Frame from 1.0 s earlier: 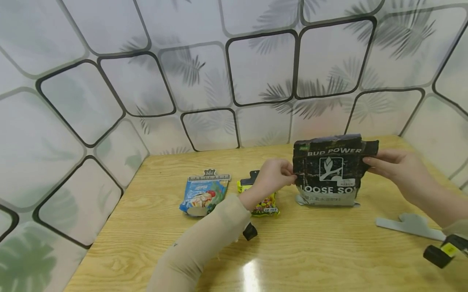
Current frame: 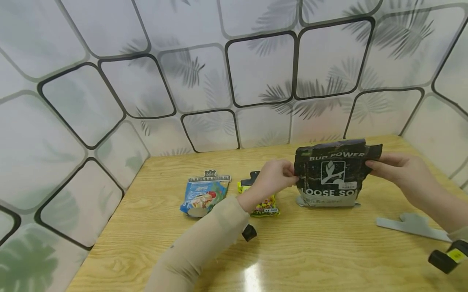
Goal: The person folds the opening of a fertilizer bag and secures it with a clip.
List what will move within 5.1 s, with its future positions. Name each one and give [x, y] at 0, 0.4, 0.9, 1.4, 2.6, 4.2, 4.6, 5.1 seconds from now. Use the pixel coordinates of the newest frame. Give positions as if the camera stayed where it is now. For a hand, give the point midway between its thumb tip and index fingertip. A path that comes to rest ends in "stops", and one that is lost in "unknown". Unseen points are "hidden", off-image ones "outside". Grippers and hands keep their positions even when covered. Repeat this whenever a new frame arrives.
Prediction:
left hand: [297, 179] [298, 171] [297, 170] [299, 166] [299, 159] [298, 158] [296, 150] [296, 145]
right hand: [361, 164] [363, 163] [365, 163] [370, 157] [369, 152] unknown

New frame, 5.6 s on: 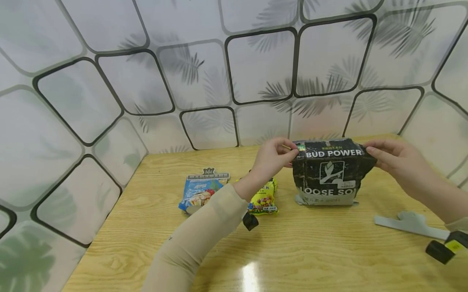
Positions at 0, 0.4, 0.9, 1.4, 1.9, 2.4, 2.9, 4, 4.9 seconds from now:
left hand: [298, 152] [297, 152] [299, 156] [298, 158] stops

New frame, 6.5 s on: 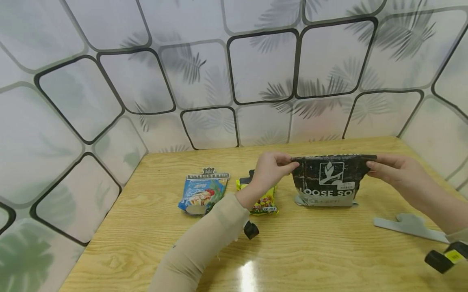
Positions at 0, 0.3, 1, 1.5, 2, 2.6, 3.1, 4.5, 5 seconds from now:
right hand: [365, 163] [366, 164] [367, 167] [372, 170] [378, 174] [383, 179] [386, 184] [403, 192] [407, 195]

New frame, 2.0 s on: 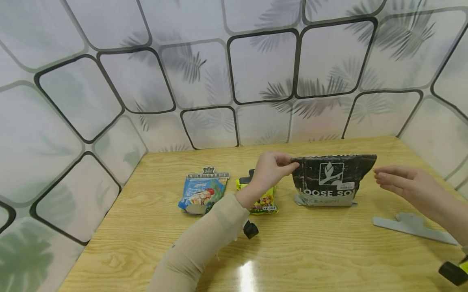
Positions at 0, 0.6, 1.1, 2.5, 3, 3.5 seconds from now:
right hand: [377, 174] [382, 179] [385, 183] [402, 191] [406, 195] [402, 200]

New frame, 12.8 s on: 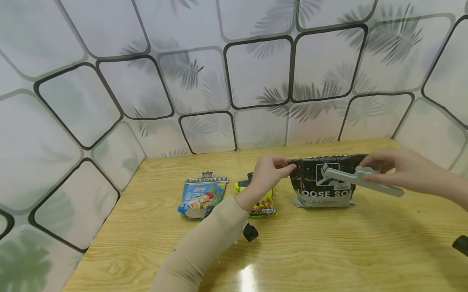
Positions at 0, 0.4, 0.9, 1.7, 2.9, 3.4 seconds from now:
long light gray bag clip: [362, 178] [358, 175] [348, 170] [340, 163] [338, 156] [338, 155]
right hand: [359, 174] [355, 170] [345, 166] [336, 159] [335, 154] [335, 155]

